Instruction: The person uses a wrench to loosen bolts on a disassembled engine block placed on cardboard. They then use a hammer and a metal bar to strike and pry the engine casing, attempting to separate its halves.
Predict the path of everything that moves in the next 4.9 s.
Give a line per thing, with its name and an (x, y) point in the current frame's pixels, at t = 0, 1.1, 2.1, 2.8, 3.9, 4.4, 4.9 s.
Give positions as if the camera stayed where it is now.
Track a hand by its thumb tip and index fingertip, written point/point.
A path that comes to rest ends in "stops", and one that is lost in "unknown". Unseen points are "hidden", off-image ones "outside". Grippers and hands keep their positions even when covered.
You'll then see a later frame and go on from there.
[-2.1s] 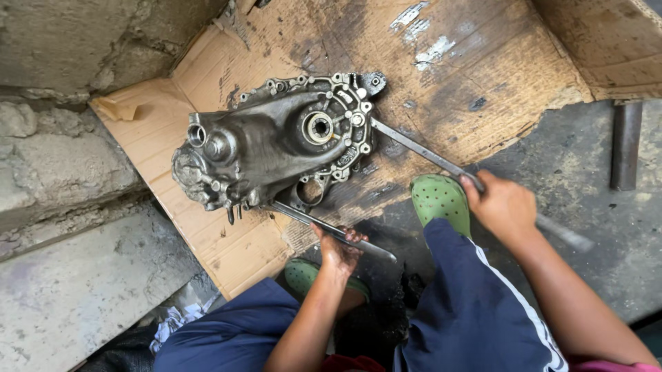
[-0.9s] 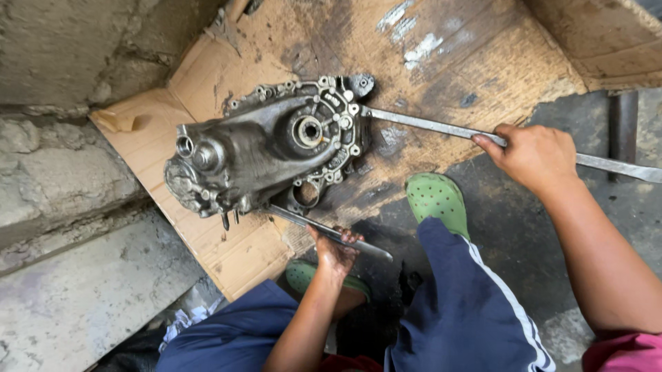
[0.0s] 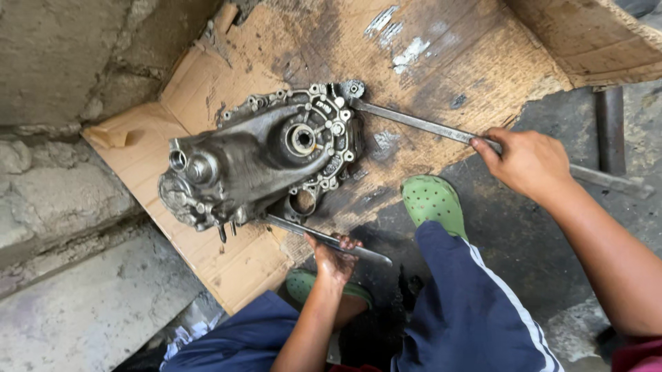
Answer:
flat steel pry bar: (329, 240) (319, 252) (322, 250) (320, 248) (336, 247) (347, 245) (351, 245)
long flat steel pry bar: (496, 147) (499, 133) (481, 124) (468, 142) (468, 143) (495, 138) (514, 147)
left hand: (300, 234)/(335, 241) (294, 246)/(329, 253) (298, 244)/(331, 250) (296, 243)/(328, 248) (309, 241)/(343, 248) (320, 239)/(354, 244) (323, 239)/(358, 247)
right hand: (475, 146)/(489, 142) (536, 143)/(518, 126) (461, 133)/(464, 121) (448, 142)/(464, 139) (451, 143)/(459, 133) (469, 138)/(478, 129) (478, 149)/(487, 140)

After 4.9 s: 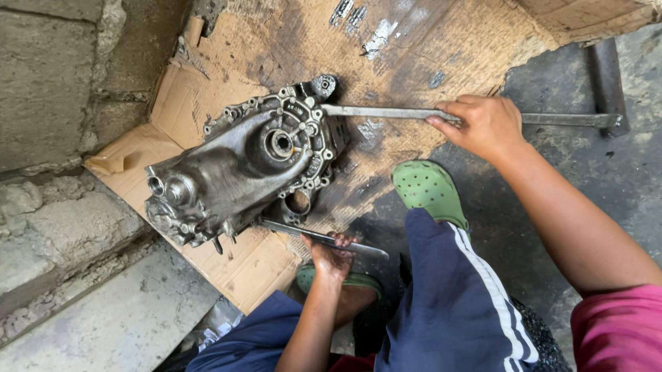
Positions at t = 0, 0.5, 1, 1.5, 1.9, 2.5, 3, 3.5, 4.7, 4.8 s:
long flat steel pry bar: (471, 117) (460, 152) (462, 152) (450, 146) (459, 156) (426, 147) (434, 162) (440, 149) (432, 135) (429, 138)
left hand: (296, 236)/(332, 240) (292, 237)/(326, 241) (295, 238)/(330, 239) (296, 240)/(331, 244) (294, 238)/(329, 240) (300, 234)/(334, 235) (298, 232)/(334, 238) (295, 234)/(330, 238) (294, 235)/(325, 231) (288, 236)/(318, 232)
right hand: (431, 125)/(442, 113) (405, 154)/(417, 138) (423, 150)/(423, 137) (425, 145)/(424, 129) (417, 154)/(415, 137) (416, 152)/(414, 136) (418, 161)/(419, 147) (413, 150)/(411, 135) (417, 138)/(424, 126) (414, 142)/(427, 129)

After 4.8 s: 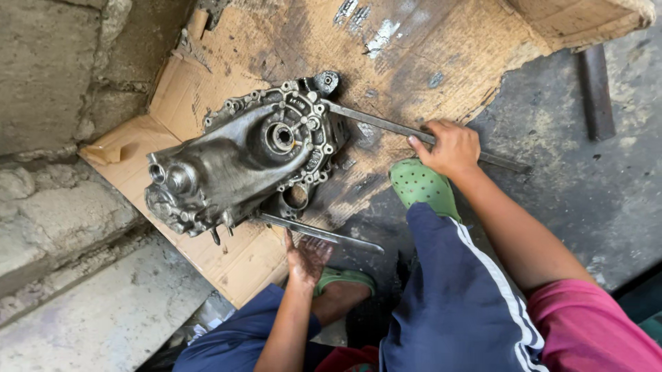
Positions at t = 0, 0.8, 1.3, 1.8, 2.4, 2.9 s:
grey metal engine casing: (243, 157) (243, 157) (272, 189) (277, 198) (248, 158) (284, 132)
flat steel pry bar: (321, 234) (281, 298) (294, 350) (293, 367) (213, 312) (246, 311)
long flat steel pry bar: (426, 137) (393, 193) (418, 254) (448, 277) (418, 221) (420, 234)
left hand: (285, 230)/(314, 228) (266, 285)/(295, 278) (287, 338)/(317, 349) (305, 359)/(309, 361) (221, 313)/(242, 302) (263, 337)/(276, 313)
right hand: (412, 141)/(425, 129) (374, 194)/(393, 181) (420, 244)/(438, 245) (439, 256)/(450, 239) (395, 195)/(402, 184) (418, 235)/(420, 220)

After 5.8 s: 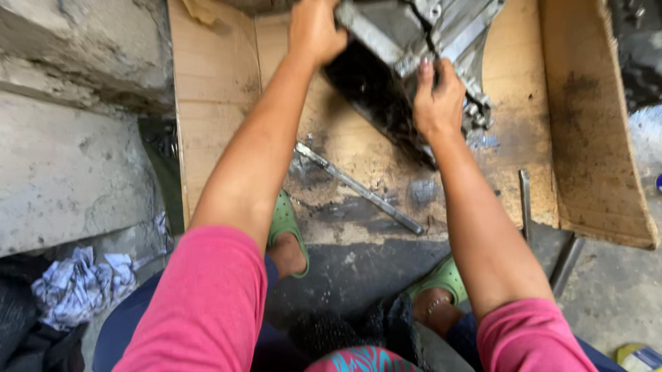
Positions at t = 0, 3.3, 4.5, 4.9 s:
grey metal engine casing: (414, 57) (385, 130) (423, 148) (415, 149)
right hand: (423, 64)/(429, 73) (468, 59)/(444, 79) (499, 151)/(504, 147) (493, 139)/(495, 133)

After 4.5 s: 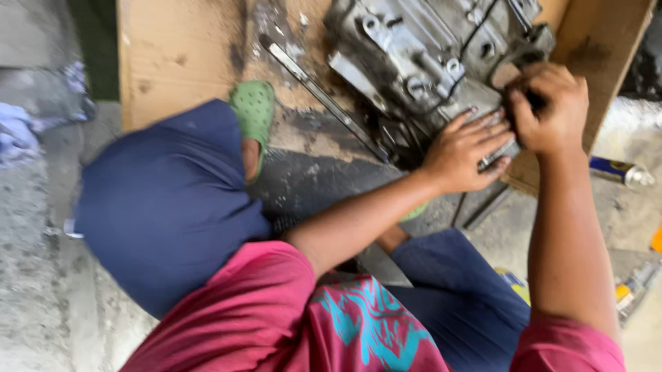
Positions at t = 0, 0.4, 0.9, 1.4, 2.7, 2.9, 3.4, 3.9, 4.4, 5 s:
grey metal engine casing: (440, 67) (434, 66) (424, 78) (425, 67) (443, 62) (440, 61) (432, 59) (444, 55) (441, 59) (452, 50)
flat steel pry bar: (324, 100) (324, 100) (324, 100) (351, 108) (350, 142) (352, 135) (337, 18) outside outside outside
left hand: (509, 156)/(514, 131) (465, 166)/(472, 133) (359, 149)/(355, 140) (345, 126)/(356, 103) (362, 144)/(363, 140) (364, 154)/(366, 134) (388, 38)/(354, 69) outside outside outside
right hand: (514, 94)/(520, 91) (515, 79)/(519, 73) (503, 76)/(513, 70) (493, 79)/(502, 74) (490, 78)/(504, 71) (488, 79)/(499, 80) (488, 68)/(496, 69) (495, 62)/(502, 57) (498, 60)/(502, 57) (511, 60)/(521, 45)

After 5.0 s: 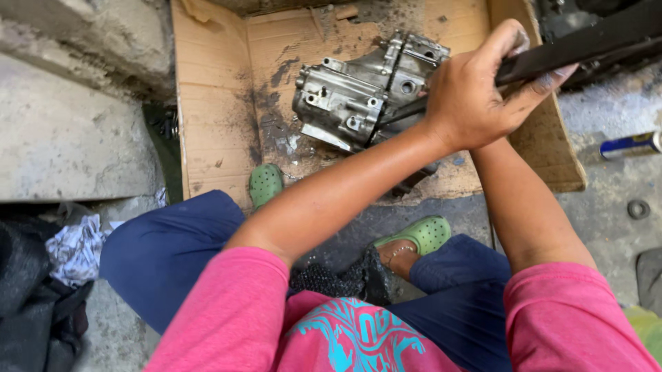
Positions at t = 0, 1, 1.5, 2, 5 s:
grey metal engine casing: (374, 101) (375, 100) (383, 115) (374, 104) (383, 117)
flat steel pry bar: (522, 67) (504, 85) hidden hidden hidden
left hand: (560, 70)/(514, 59) (552, 86)/(549, 43) unknown
right hand: (415, 91)/(421, 81) (418, 92)/(426, 86) (420, 92)/(426, 90) (422, 91)/(425, 87) (427, 96)/(431, 90)

